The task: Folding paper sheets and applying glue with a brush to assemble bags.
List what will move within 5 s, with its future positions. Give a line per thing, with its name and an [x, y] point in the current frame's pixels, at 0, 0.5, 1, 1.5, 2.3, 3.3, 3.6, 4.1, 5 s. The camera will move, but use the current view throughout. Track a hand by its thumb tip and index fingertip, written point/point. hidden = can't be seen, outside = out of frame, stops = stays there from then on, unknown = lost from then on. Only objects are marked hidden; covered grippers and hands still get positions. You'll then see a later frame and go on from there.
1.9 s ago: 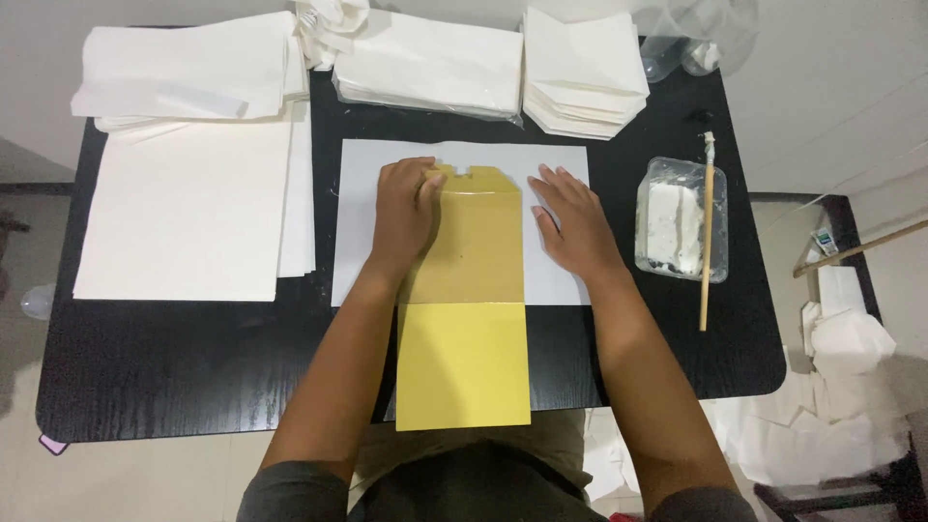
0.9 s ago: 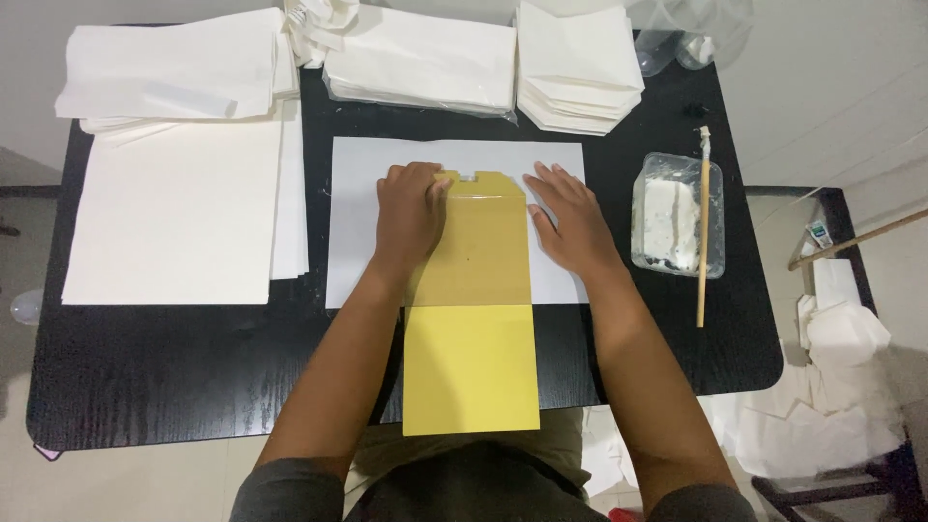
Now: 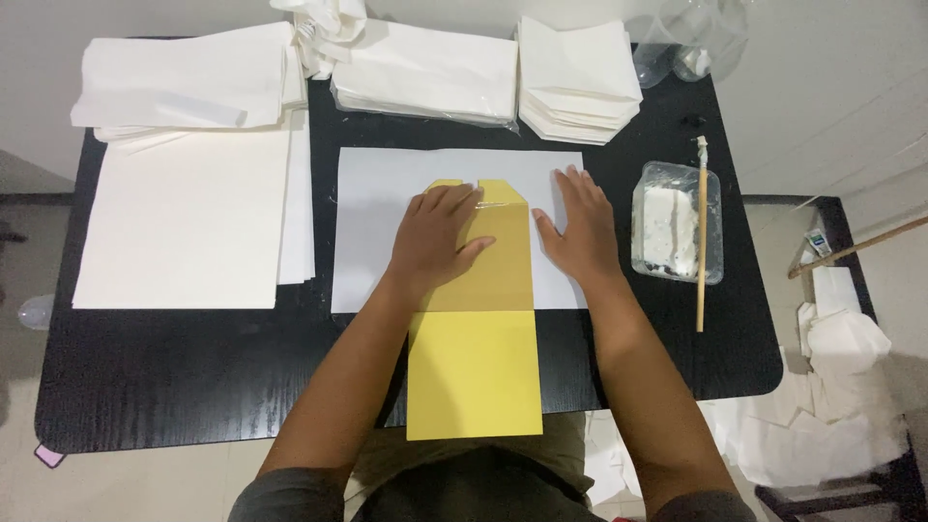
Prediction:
white paper sheet: [463, 228] [462, 225] [454, 230] [427, 232] [443, 242] stops
left hand: [491, 243]/[479, 196] [486, 239]/[477, 193] [486, 239]/[474, 191] [458, 217]/[465, 179] [485, 266]/[473, 206] [503, 325]/[538, 287] [527, 289]/[534, 243] [544, 232]/[540, 183] [531, 283]/[539, 236]
right hand: [538, 210]/[552, 175] [530, 208]/[552, 165] [564, 215]/[571, 231] [477, 234]/[483, 244] [482, 334]/[526, 274] [507, 363]/[535, 318] [509, 362]/[537, 318] [511, 361]/[537, 318] [519, 356]/[541, 316]

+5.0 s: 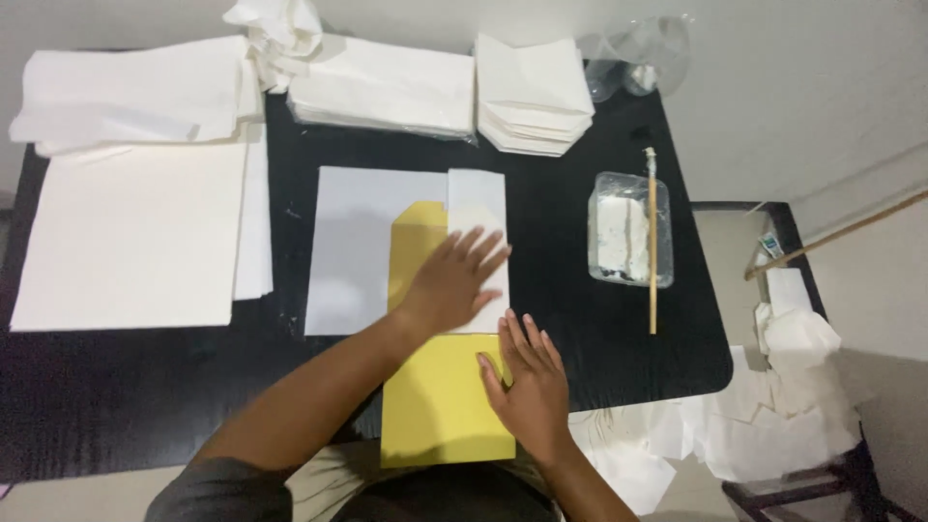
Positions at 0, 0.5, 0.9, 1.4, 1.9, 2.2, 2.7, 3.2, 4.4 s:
white paper sheet: [409, 251] [409, 251] [409, 251] [409, 251] [409, 251] [409, 251] [414, 257] [413, 254] [449, 255]
left hand: [495, 291]/[501, 245] [466, 345]/[477, 313] [464, 345]/[477, 315] [465, 346]/[475, 318] [407, 259]/[395, 247] [364, 197]/[338, 179] [375, 193]/[345, 173] [358, 208]/[330, 174] [441, 230]/[436, 261]
right hand: [484, 363]/[505, 323] [486, 305]/[497, 271] [469, 223]/[499, 188] [456, 218]/[462, 194] [446, 219]/[460, 190] [446, 220]/[460, 191] [445, 222]/[460, 193] [445, 220]/[459, 191] [457, 220]/[458, 188]

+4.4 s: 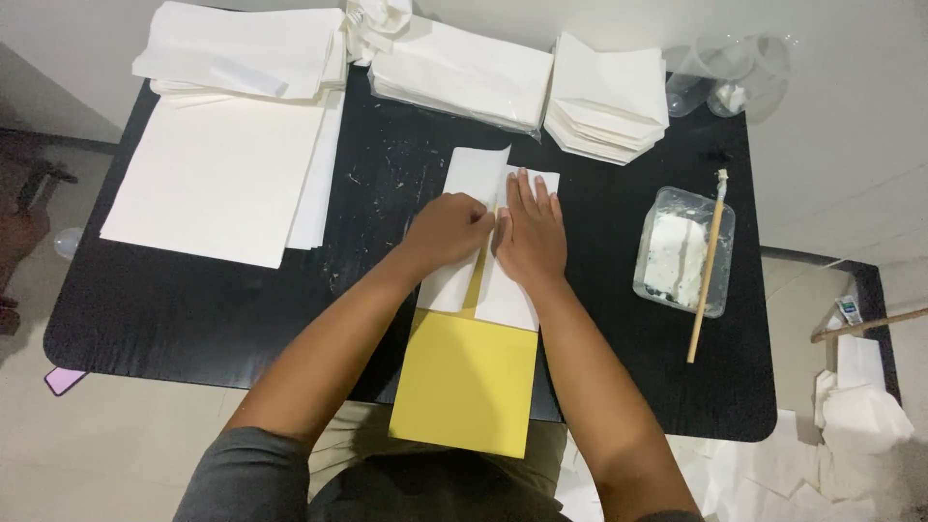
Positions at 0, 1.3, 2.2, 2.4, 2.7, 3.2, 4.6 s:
left hand: [486, 213]/[477, 243] [490, 261]/[495, 218] [480, 266]/[477, 241] [486, 267]/[484, 232] [488, 268]/[491, 222] [515, 275]/[511, 228] [505, 218]/[485, 174]
right hand: [505, 207]/[511, 177] [507, 198]/[520, 172] [426, 173]/[452, 161] [445, 163]/[461, 148] [510, 272]/[529, 241] [508, 331]/[513, 292] [514, 326]/[520, 290]

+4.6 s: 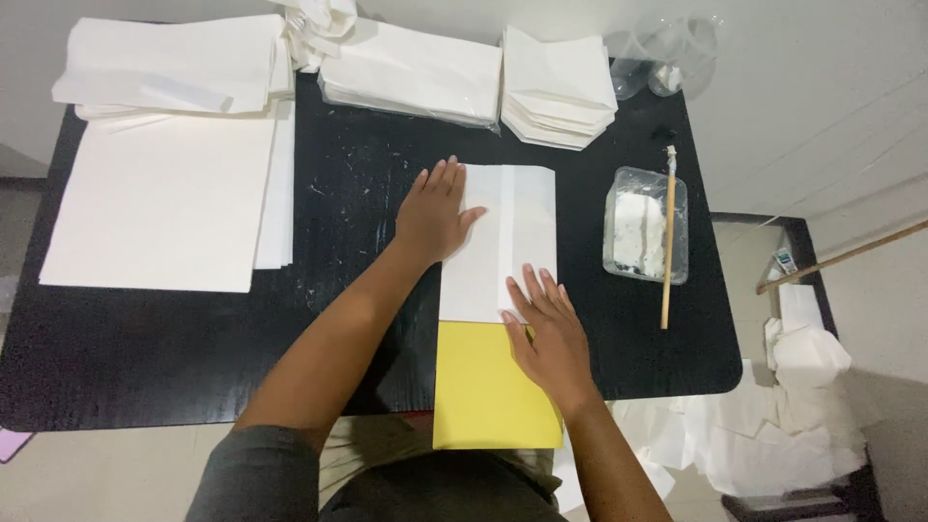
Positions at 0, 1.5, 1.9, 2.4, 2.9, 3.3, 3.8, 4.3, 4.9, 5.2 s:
white paper sheet: [499, 242] [496, 242] [504, 239] [482, 232] [463, 234] stops
wooden glue brush: [668, 238] [668, 238] [668, 238] [668, 238] [668, 238] [668, 238] [668, 239] [781, 232] [794, 197] [784, 209]
left hand: [482, 211]/[458, 170] [512, 307]/[516, 250] [504, 294]/[509, 257] [455, 292]/[425, 267] [475, 303]/[461, 254] [487, 308]/[486, 255] [490, 283]/[497, 264] [501, 288]/[497, 258] stops
right hand: [505, 315]/[506, 280] [540, 291]/[518, 274] [550, 264]/[529, 269] [533, 263]/[531, 260] [531, 261]/[532, 269] [643, 250]/[643, 255] [674, 239]/[663, 233] [744, 223]/[717, 224] [728, 189]/[727, 193] [712, 198]/[705, 202]

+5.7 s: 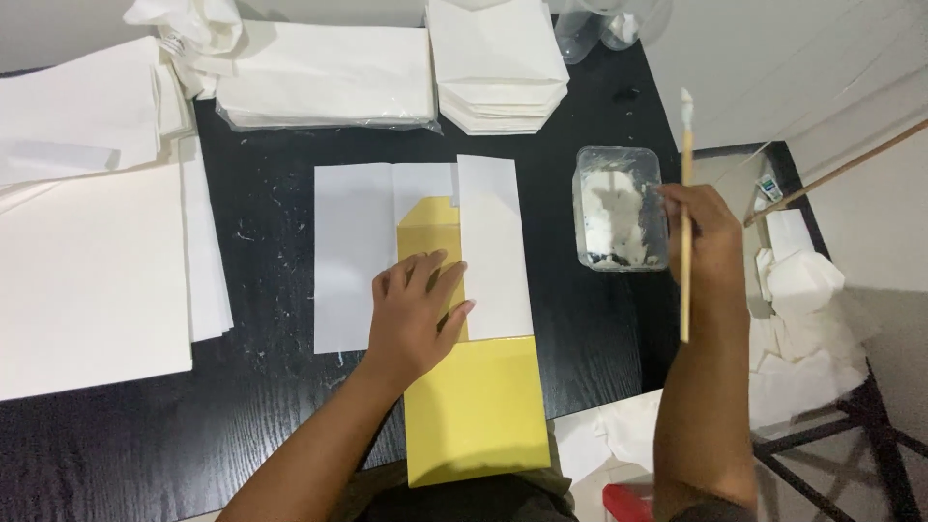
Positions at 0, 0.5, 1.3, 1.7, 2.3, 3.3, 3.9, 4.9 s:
white paper sheet: [420, 252] [420, 252] [420, 252] [420, 252] [420, 246] [453, 250] stops
wooden glue brush: [686, 216] [631, 209] [630, 222] stops
left hand: [469, 305]/[460, 266] [468, 304]/[459, 264] [433, 265]/[420, 229] [393, 174]/[370, 150] [356, 210]/[337, 195] [465, 341]/[465, 278] [479, 222]/[473, 173] [455, 234]/[426, 158]
right hand: [673, 205]/[660, 192] [658, 226]/[629, 196] [464, 265]/[464, 219] [461, 258]/[459, 213] [462, 258]/[460, 215] [471, 267]/[468, 227] [467, 318]/[468, 276] [477, 317]/[470, 277]

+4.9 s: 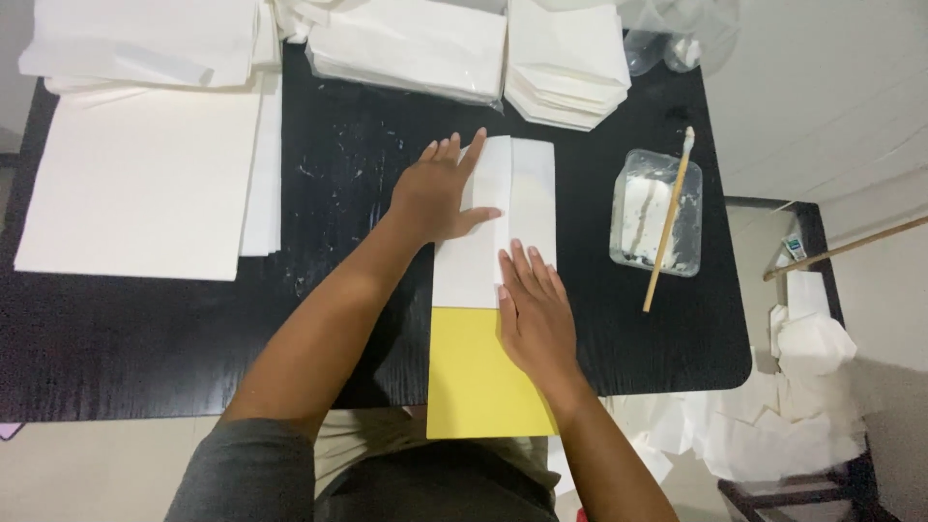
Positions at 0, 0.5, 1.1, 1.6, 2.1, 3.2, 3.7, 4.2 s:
left hand: [493, 212]/[481, 136] [488, 228]/[476, 164] [486, 235]/[451, 181] [483, 178]/[445, 138] [471, 308]/[449, 248] [470, 327]/[452, 265] [487, 166]/[447, 128] [470, 325]/[455, 263]

